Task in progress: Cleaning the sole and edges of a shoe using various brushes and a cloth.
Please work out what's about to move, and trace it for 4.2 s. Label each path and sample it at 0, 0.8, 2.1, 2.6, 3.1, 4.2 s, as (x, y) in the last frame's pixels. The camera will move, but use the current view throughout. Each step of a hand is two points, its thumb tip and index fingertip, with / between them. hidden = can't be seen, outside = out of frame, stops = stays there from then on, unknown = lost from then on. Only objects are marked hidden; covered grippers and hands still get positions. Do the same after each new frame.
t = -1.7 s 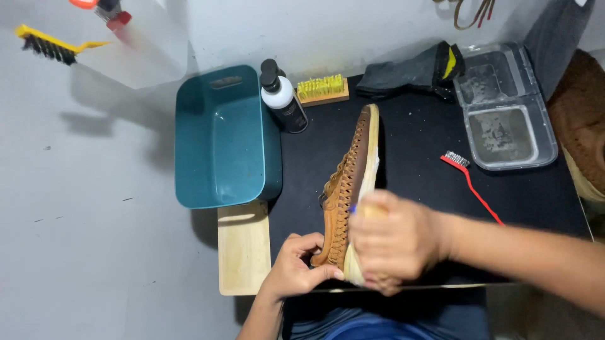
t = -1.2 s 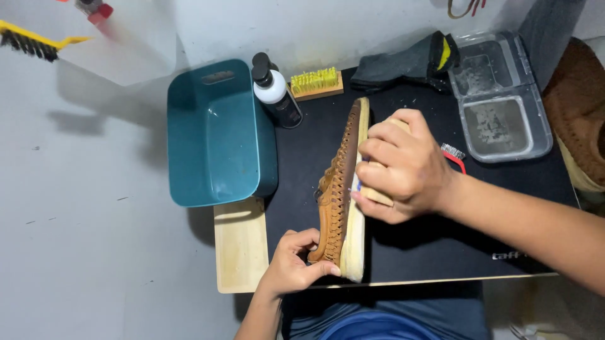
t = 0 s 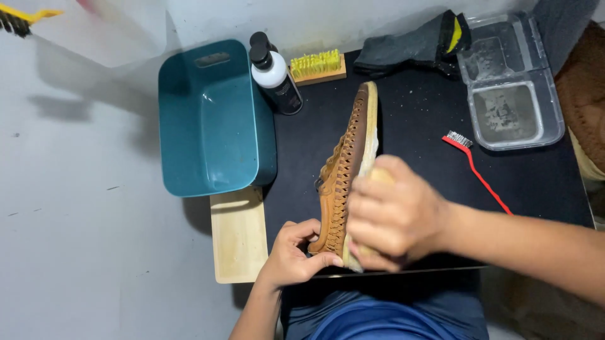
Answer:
wooden brush with blue bristles: (371, 212) (375, 211) (383, 197) (390, 160) (393, 162) (558, 191)
left hand: (344, 258)/(326, 249) (345, 261)/(328, 253) (345, 263)/(330, 252) (348, 263)/(331, 252) (348, 266)/(333, 254) (349, 267)/(339, 251)
right hand: (348, 240)/(368, 227) (353, 249)/(367, 227) (361, 239)/(373, 213) (353, 193)/(377, 173) (358, 176)/(373, 162) (545, 201)/(589, 188)

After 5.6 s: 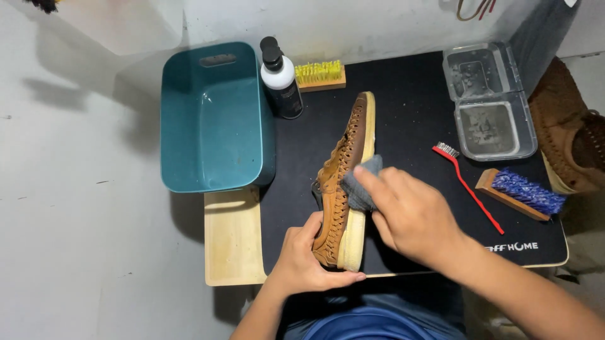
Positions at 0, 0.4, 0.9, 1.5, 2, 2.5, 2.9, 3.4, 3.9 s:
brown woven leather shoe: (344, 184) (350, 185) (346, 184) (350, 181) (345, 184) (351, 187) (347, 212) (334, 213) (334, 224)
gray and yellow cloth: (363, 184) (359, 255) (370, 133) (362, 201) (362, 171) (358, 282) (405, 285) (417, 262) (417, 261)
left hand: (364, 276)/(340, 219) (355, 277)/(342, 225) (362, 278)/(332, 230) (362, 280)/(337, 224) (359, 281)/(336, 221) (354, 274)/(338, 230) (323, 327)/(317, 257) (299, 258)/(300, 254) (307, 270)/(309, 256)
right hand: (379, 206)/(360, 171) (363, 267)/(353, 256) (387, 143)/(371, 126) (364, 205)/(362, 197) (368, 183)/(360, 164) (357, 294)/(353, 287) (422, 292)/(398, 277) (426, 259)/(411, 249) (424, 254)/(415, 238)

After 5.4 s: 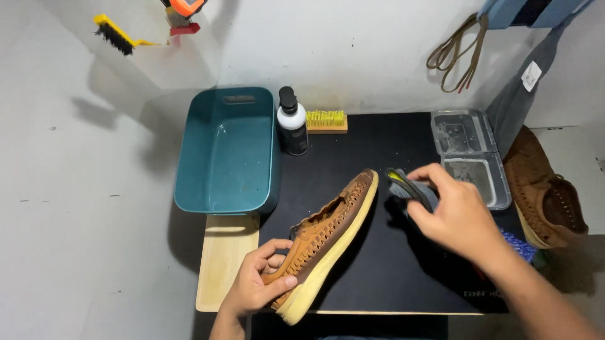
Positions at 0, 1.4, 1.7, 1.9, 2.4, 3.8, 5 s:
brown woven leather shoe: (326, 242) (327, 243) (332, 251) (336, 245) (332, 244) (351, 227) (351, 232)
wooden brush with blue bristles: (518, 248) (518, 248) (518, 248) (518, 248) (497, 235) (470, 174) (470, 177)
gray and yellow cloth: (410, 192) (391, 143) stops
left hand: (295, 280)/(297, 249) (297, 281)/(281, 233) (299, 292)/(320, 283) (299, 294)/(322, 280) (325, 290)/(311, 255) (348, 273)/(336, 247) (343, 280)/(335, 240)

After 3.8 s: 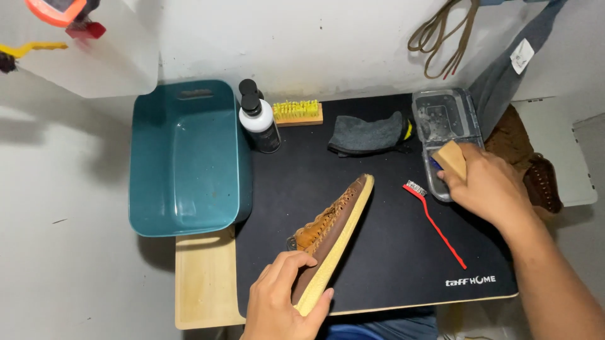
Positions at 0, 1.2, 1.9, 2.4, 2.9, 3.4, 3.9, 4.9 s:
brown woven leather shoe: (329, 241) (329, 249) (325, 247) (326, 248) (319, 237) (317, 234) (314, 232) (311, 233)
wooden brush with blue bristles: (452, 164) (456, 172) (334, 279) (355, 259) (373, 224) (345, 247) (326, 258) (330, 260)
left hand: (329, 293)/(313, 266) (323, 303)/(312, 259) (312, 300)/(311, 265) (306, 297)/(309, 263) (299, 280)/(300, 258) (300, 282)/(299, 257) (294, 282)/(293, 256) (296, 284)/(292, 257)
right hand: (443, 171)/(458, 154) (447, 171)/(454, 161) (306, 309)/(323, 277) (326, 286)/(333, 257) (340, 242)/(352, 229) (317, 275)/(324, 251) (302, 288)/(315, 263) (303, 291)/(310, 262)

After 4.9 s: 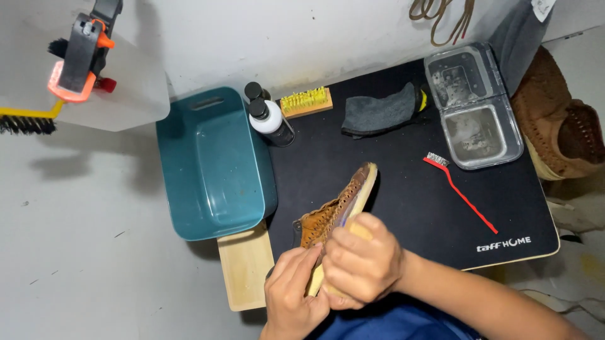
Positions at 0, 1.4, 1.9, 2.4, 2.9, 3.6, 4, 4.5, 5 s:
wooden brush with blue bristles: (348, 255) (349, 254) (357, 244) (362, 231) (368, 231) (376, 209) (387, 191) (392, 180) (392, 185)
right hand: (328, 283)/(333, 253) (327, 282)/(334, 251) (336, 270)/(342, 245) (341, 257)/(345, 238) (346, 255)/(353, 240) (347, 221)/(362, 211) (355, 200)/(369, 194) (360, 189)/(374, 186) (361, 191)/(371, 189)

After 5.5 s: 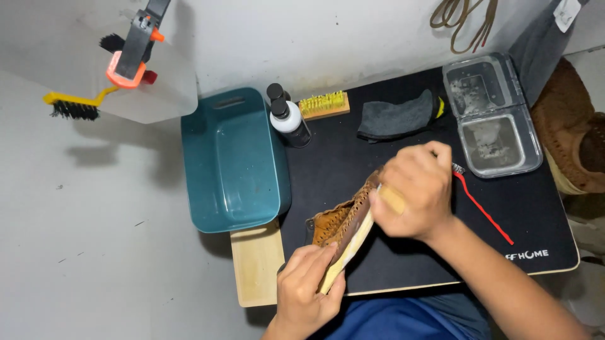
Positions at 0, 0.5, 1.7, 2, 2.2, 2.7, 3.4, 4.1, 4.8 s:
brown woven leather shoe: (346, 227) (345, 229) (349, 223) (347, 229) (347, 222) (351, 225) (351, 225) (353, 214) (346, 225)
wooden brush with blue bristles: (399, 190) (391, 205) (373, 252) (397, 206) (382, 240) (388, 240) (406, 190) (364, 247) (393, 208)
right hand: (368, 197)/(382, 195) (362, 208)/(378, 206) (354, 269)/(360, 256) (369, 213)/(383, 208) (363, 257)/(369, 244) (364, 253)/(372, 238) (374, 198)/(386, 192) (339, 267)/(354, 259) (360, 221)/(372, 215)

